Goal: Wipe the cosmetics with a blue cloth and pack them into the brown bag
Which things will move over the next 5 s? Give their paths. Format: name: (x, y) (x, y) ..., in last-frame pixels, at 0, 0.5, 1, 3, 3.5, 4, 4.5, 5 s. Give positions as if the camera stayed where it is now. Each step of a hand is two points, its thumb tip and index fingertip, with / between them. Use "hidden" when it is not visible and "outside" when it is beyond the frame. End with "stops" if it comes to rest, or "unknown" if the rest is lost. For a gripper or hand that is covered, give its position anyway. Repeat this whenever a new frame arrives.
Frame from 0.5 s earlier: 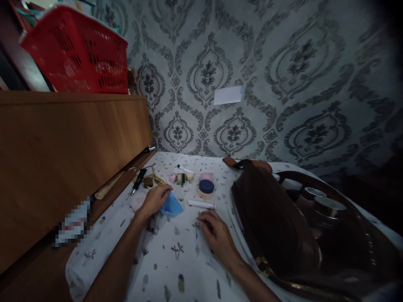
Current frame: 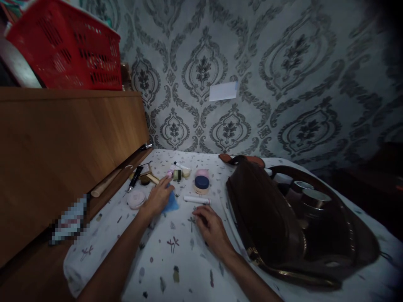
blue cloth: (171, 203) (141, 198) (148, 201) hidden (188, 221) (187, 226) (186, 230) (184, 232)
gold and black serum bottle: hidden (159, 192) (159, 192) (179, 202) (185, 198) (193, 208) (196, 214) (192, 214)
left hand: (168, 191)/(174, 192) (136, 178)/(139, 178) (151, 183)/(154, 182) (179, 205)/(181, 202) (188, 196)/(185, 195) (188, 199)/(183, 200) (191, 207)/(188, 209) (188, 197)/(182, 209)
right hand: (197, 217)/(192, 216) (196, 216)/(192, 216) (197, 217)/(191, 216) (192, 230)/(188, 229) (189, 226)/(188, 207) (204, 209)/(198, 208) (207, 209)/(204, 212) (202, 216)/(199, 214)

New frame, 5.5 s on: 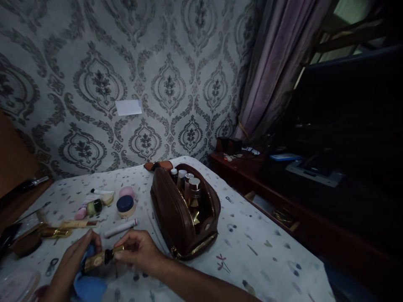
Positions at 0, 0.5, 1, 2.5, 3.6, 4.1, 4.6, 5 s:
blue cloth: (89, 285) (105, 286) (99, 276) (85, 248) hidden hidden hidden hidden
gold and black serum bottle: (104, 258) (112, 251) (106, 252) (123, 227) stops
pink and white tube: (81, 213) (81, 213) hidden (81, 212) hidden hidden hidden (103, 234)
left hand: (97, 230)/(97, 247) (109, 243)/(107, 248) (99, 236)/(99, 243) (84, 216)/(84, 216) unknown
right hand: (113, 258)/(116, 252) (119, 246)/(123, 244) (110, 263)/(112, 251) (122, 256)/(112, 252) (116, 268)/(110, 263) (116, 267)/(110, 263) (118, 261)/(116, 250) (121, 257)/(114, 248)

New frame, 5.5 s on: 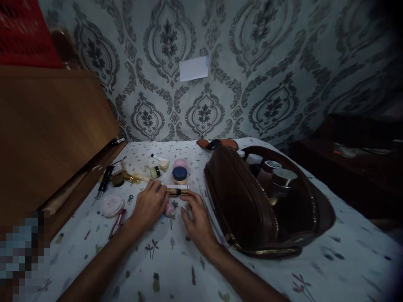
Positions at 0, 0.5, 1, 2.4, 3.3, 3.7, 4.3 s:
blue cloth: (165, 211) (159, 220) (156, 221) hidden (164, 218) (160, 222) (164, 222)
gold and black serum bottle: (177, 192) (179, 196) (179, 205) (184, 203) (178, 205) stops
left hand: (167, 193)/(166, 195) (173, 197)/(173, 195) (172, 200)/(173, 200) (177, 199)/(178, 200) (171, 193)/(171, 201) (169, 191)/(170, 197) (167, 187)/(169, 193)
right hand: (185, 209)/(179, 200) (186, 208)/(182, 194) (184, 211)/(176, 202) (181, 203)/(181, 197) (176, 207)/(176, 202) (178, 207)/(179, 203) (181, 205)/(182, 201)

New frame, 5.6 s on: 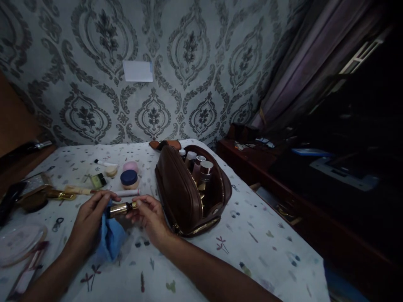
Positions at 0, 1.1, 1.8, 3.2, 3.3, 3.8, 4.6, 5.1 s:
blue cloth: (110, 238) (111, 229) (99, 221) (101, 243) (106, 254) (105, 216) (116, 206) (117, 207)
gold and black serum bottle: (123, 208) (126, 202) (123, 208) (118, 210) (116, 208) (117, 207) (120, 221) (119, 215)
beige tube with silver cap: (80, 191) (80, 191) hidden (103, 220) (109, 228) (121, 257) (124, 251) (120, 219)
left hand: (113, 192)/(115, 198) (111, 197)/(116, 200) (83, 203)/(96, 190) (106, 193)/(106, 196) (113, 197)/(111, 207) (75, 185)/(92, 191) (110, 193)/(109, 205) (122, 210)/(127, 202)
right hand: (137, 201)/(134, 202) (132, 200)/(135, 200) (129, 214)/(124, 211) (120, 220)/(114, 215) (114, 227)/(111, 217) (109, 232)/(115, 219) (112, 227)/(113, 223) (128, 206)/(133, 199)

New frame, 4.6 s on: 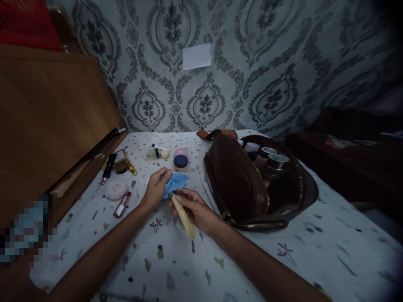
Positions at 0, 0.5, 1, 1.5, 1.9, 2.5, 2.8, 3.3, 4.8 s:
blue cloth: (176, 182) (177, 183) (174, 186) (168, 180) (170, 192) (166, 183) (162, 177) (182, 193) (251, 203)
gold and black serum bottle: (179, 194) (177, 189) (175, 185) (173, 180) (180, 188) (176, 184) (175, 184) hidden (179, 185)
beige tube with silver cap: (183, 217) (179, 193) (189, 184) (181, 187) (190, 215) (188, 204) (187, 180) (210, 176) (331, 170)
left hand: (172, 171)/(170, 180) (182, 185)/(183, 181) (178, 194)/(181, 190) (176, 177)/(173, 180) (182, 183)/(178, 191) (174, 174)/(174, 179) (168, 165)/(169, 170) (188, 182)/(188, 187) (266, 201)/(260, 198)
right hand: (175, 196)/(173, 194) (187, 183)/(188, 180) (190, 180)/(189, 180) (191, 182)/(185, 179) (182, 193)/(174, 201) (189, 181)/(173, 194) (201, 174)/(183, 174) (219, 168)/(208, 171) (399, 140)/(364, 138)

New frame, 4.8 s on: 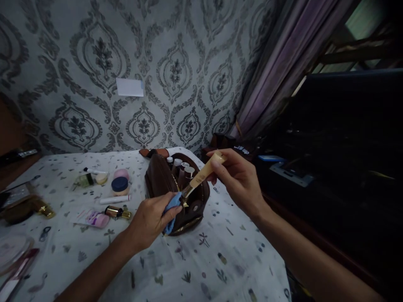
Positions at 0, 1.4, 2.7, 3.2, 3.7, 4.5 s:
blue cloth: (172, 210) (172, 210) (149, 206) outside outside (63, 202)
beige tube with silver cap: (201, 176) (191, 185) stops
black cosmetic tube: outside outside outside outside outside (72, 190)
left hand: (179, 205)/(179, 203) (176, 205)/(183, 198) (145, 210)/(152, 188) outside outside (55, 210)/(56, 205)
right hand: (211, 160)/(207, 158) (197, 193)/(193, 196) unknown

